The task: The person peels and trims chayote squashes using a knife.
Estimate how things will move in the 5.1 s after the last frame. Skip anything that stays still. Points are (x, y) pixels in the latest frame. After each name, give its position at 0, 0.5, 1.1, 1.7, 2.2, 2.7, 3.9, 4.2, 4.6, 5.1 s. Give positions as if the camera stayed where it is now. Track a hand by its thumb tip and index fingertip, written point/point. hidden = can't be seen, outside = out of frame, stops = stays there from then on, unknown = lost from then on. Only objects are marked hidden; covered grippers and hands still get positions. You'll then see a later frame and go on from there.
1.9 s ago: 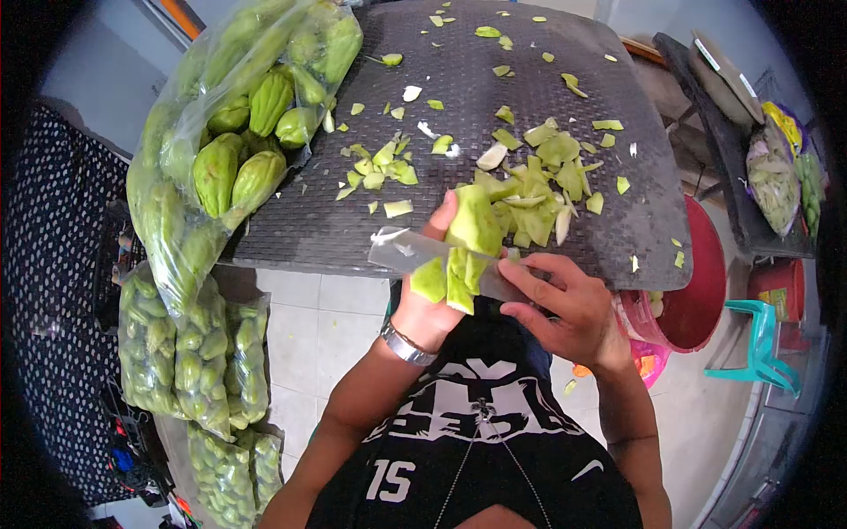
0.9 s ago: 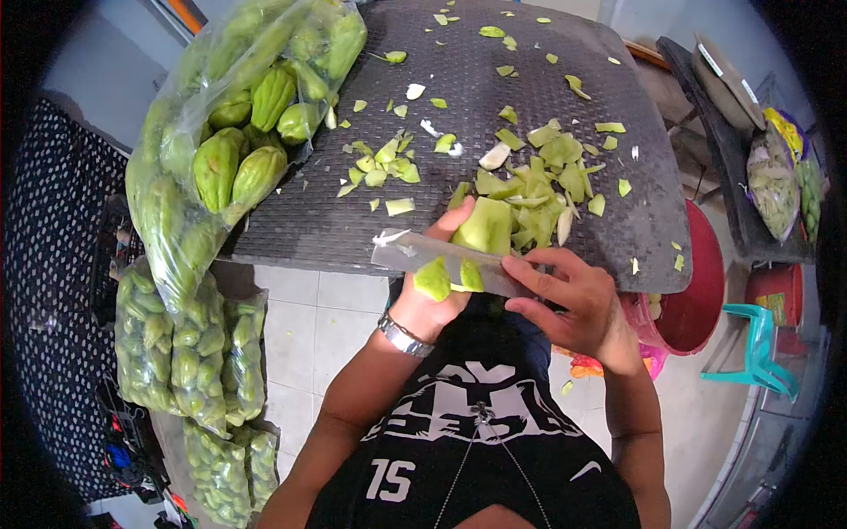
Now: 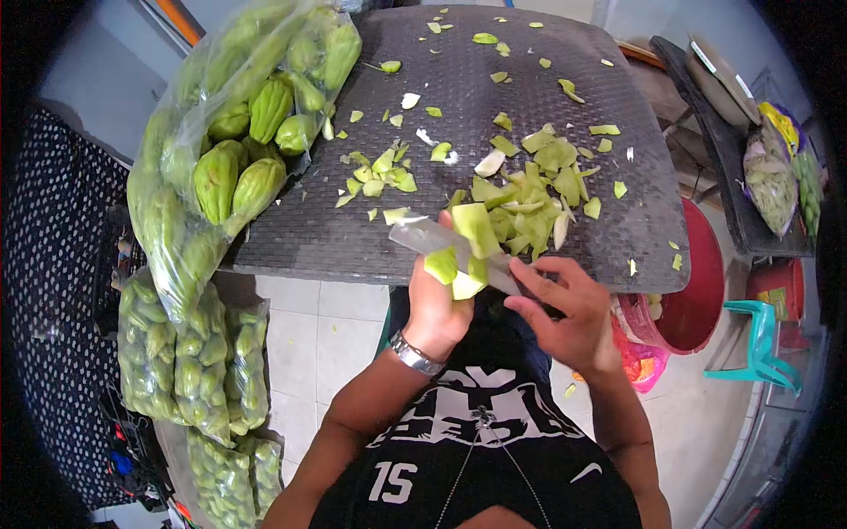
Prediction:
large black-handled knife: (495, 270) (524, 209) (517, 244) (561, 243) (608, 223) (552, 291) (540, 193) (534, 246) (542, 100) (568, 165)
peeled chayote: (472, 243) (458, 242) (460, 262) (446, 243) (435, 244) (390, 240) (376, 244) (376, 243) (354, 242) (374, 240)
pile of green chayote peels: (535, 193) (535, 193) (535, 193) (535, 193) (535, 193) (535, 193) (524, 146) (529, 149) (535, 85) (541, 91)
left hand: (437, 223)/(465, 216) (429, 206)/(465, 206) (436, 215)/(469, 223) (422, 200)/(457, 208) (414, 206)/(453, 214) (361, 205)/(405, 206) (349, 211)/(386, 210) (346, 211)/(385, 206) (320, 211)/(362, 204) (332, 205)/(384, 200)
right hand: (513, 304)/(517, 264) (533, 260)/(538, 231) (547, 276)/(546, 237) (584, 228)/(542, 233) (606, 228)/(598, 236) (589, 302)/(578, 288) (564, 214)/(570, 207) (554, 257)/(569, 248) (558, 108)/(568, 103) (539, 268)/(535, 262)

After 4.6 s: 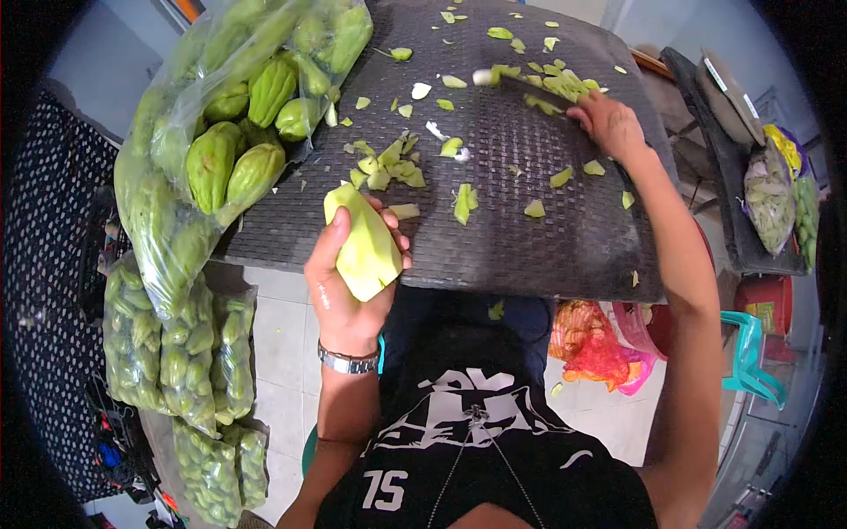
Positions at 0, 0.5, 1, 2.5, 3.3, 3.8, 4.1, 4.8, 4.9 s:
large black-handled knife: (559, 103) (589, 177) (589, 177) (602, 168) (494, 302) stops
peeled chayote: (364, 243) (384, 241) (410, 252) (425, 246) (463, 234) (471, 240) stops
left hand: (329, 208)/(373, 202) (341, 201)/(396, 199) (386, 212)/(421, 212) (399, 204)/(442, 209) (440, 194)/(479, 201) (452, 199)/(476, 197) stops
right hand: (573, 112)/(583, 108) (552, 279)/(549, 272) (481, 323)/(489, 312) (604, 213)/(616, 201) (486, 328)/(503, 249) (485, 325)/(515, 243) stops

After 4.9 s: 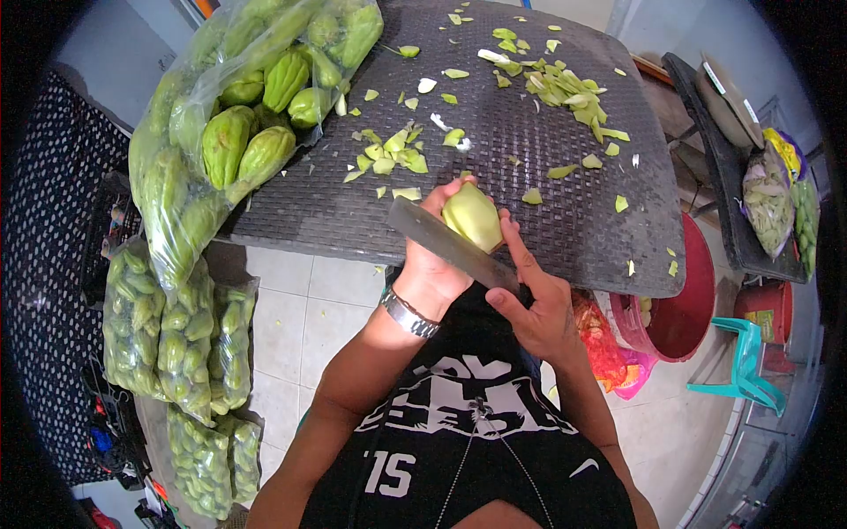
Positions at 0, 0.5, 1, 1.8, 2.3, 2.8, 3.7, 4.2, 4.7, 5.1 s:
large black-handled knife: (496, 274) (486, 275) (489, 271) (475, 255) (491, 242) (493, 235) (486, 234) (484, 212) (504, 204) (500, 219)
peeled chayote: (471, 218) (473, 222) (482, 224) (483, 226) (475, 207) (470, 204) (457, 218) (461, 201) (478, 198) (469, 210)
left hand: (451, 183)/(474, 179) (458, 181)/(481, 178) (449, 184)/(473, 174) (420, 178)/(483, 188) (495, 189)/(485, 173) (485, 182)/(472, 173) (438, 184)/(449, 178) (450, 188)/(447, 167) (471, 186)/(471, 162) (476, 229)/(495, 163)
right hand: (485, 293)/(512, 219) (483, 297)/(508, 214) (489, 296)/(512, 213) (495, 283)/(500, 236) (488, 268)/(520, 186) (487, 261)/(514, 185) (478, 265)/(503, 189) (472, 246)/(514, 164) (501, 230)/(519, 152) (503, 244)/(505, 160)

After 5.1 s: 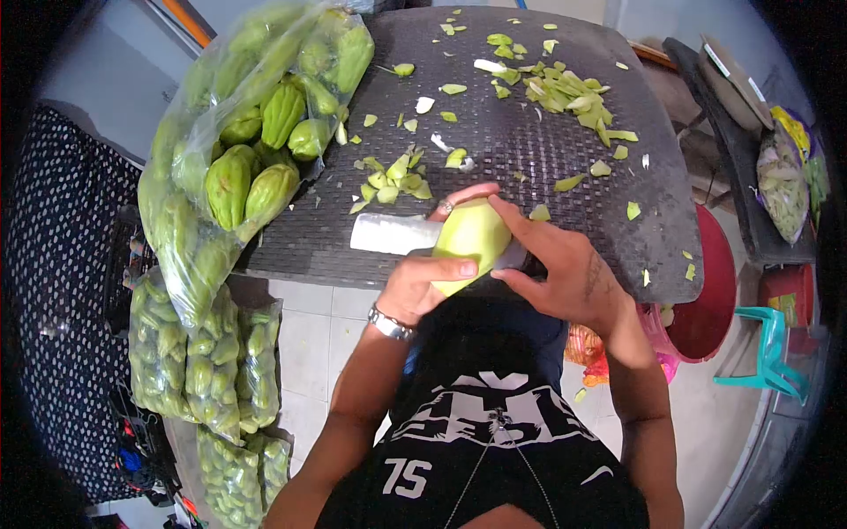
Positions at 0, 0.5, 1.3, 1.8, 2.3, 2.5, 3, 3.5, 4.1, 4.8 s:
large black-handled knife: (500, 251) (497, 246) (561, 207) (568, 210) (529, 243) (548, 221) (550, 277) (540, 312) (537, 316) (536, 292)
peeled chayote: (468, 243) (475, 241) (460, 255) (481, 265) (502, 289) (494, 251) (451, 207) (464, 210) (480, 209) (462, 199)
peeled chayote half: hidden hidden (501, 179) (481, 167) stops
left hand: (474, 266)/(494, 189) (489, 265)/(473, 178) (457, 228)/(479, 217) (506, 267)/(501, 237) (517, 307)/(513, 259) (498, 251)/(487, 220) (407, 172)/(460, 167) (427, 166)/(474, 171) (434, 169)/(492, 171) (419, 173)/(468, 163)
right hand: (507, 273)/(501, 189) (509, 275)/(512, 190) (561, 227)/(575, 163) (570, 241)/(593, 183) (517, 291)/(522, 229) (518, 262)/(515, 250) (558, 300)/(558, 253) (547, 333)/(546, 279) (538, 333)/(537, 279) (545, 332)/(544, 276)

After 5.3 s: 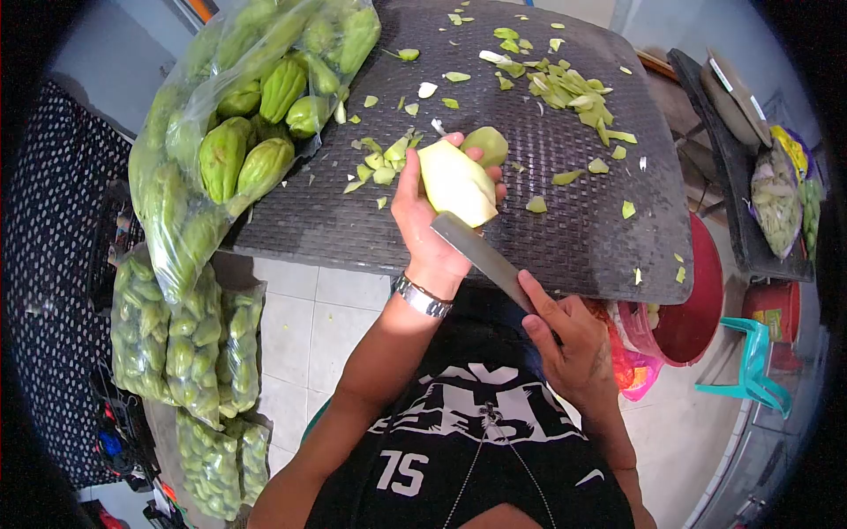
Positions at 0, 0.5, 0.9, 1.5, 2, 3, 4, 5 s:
large black-handled knife: (520, 291) (512, 282) (501, 279) (492, 280) (502, 259) (563, 251) stops
peeled chayote: (457, 184) (467, 197) (466, 208) (467, 225) (463, 229) (416, 174) hidden hidden
pale chayote seed core: hidden hidden hidden hidden (492, 217) (515, 172) stops
left hand: (405, 153)/(456, 136) (417, 174)/(467, 155) (409, 187)/(460, 166) (418, 189)/(456, 194) (412, 192)/(464, 181) (400, 155)/(410, 143) (488, 179)/(506, 135) (479, 180)/(491, 126)
right hand: (527, 321)/(527, 275) (519, 309)/(522, 265) (512, 309)/(515, 265) (504, 307)/(510, 263) (502, 285)/(516, 241) (570, 246)/(539, 242) (569, 254)/(538, 249) (563, 257)/(538, 250)

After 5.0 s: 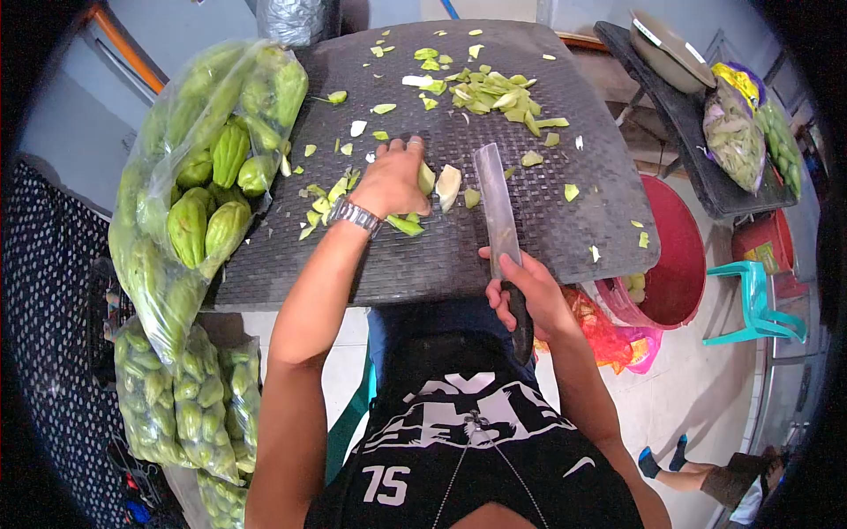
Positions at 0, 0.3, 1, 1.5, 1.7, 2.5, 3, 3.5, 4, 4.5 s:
large black-handled knife: (504, 249) (506, 252) (478, 216) (498, 238) (484, 299) (479, 300) (470, 304) (474, 302) (478, 313) (490, 310)
peeled chayote half: (416, 177) (411, 178) (434, 226) (395, 232) (389, 226) (391, 217) (383, 225) (395, 231) (399, 221) (413, 235)
left hand: (417, 201)/(417, 149) (413, 200)/(408, 170) (376, 224)/(399, 200) (358, 208)/(394, 191) (341, 204)/(382, 177) (348, 196)/(379, 169) (343, 197)/(374, 178) (355, 198)/(388, 183) (361, 188)/(395, 175) (394, 186)/(431, 189)
right hand: (503, 254)/(482, 254) (501, 254)/(482, 258) (446, 236)/(444, 240) (490, 262)/(499, 214) (490, 318)/(490, 259) (489, 318)/(484, 265) (480, 319)/(472, 268) (481, 318)/(474, 269) (486, 327)/(477, 279) (500, 321)/(483, 278)

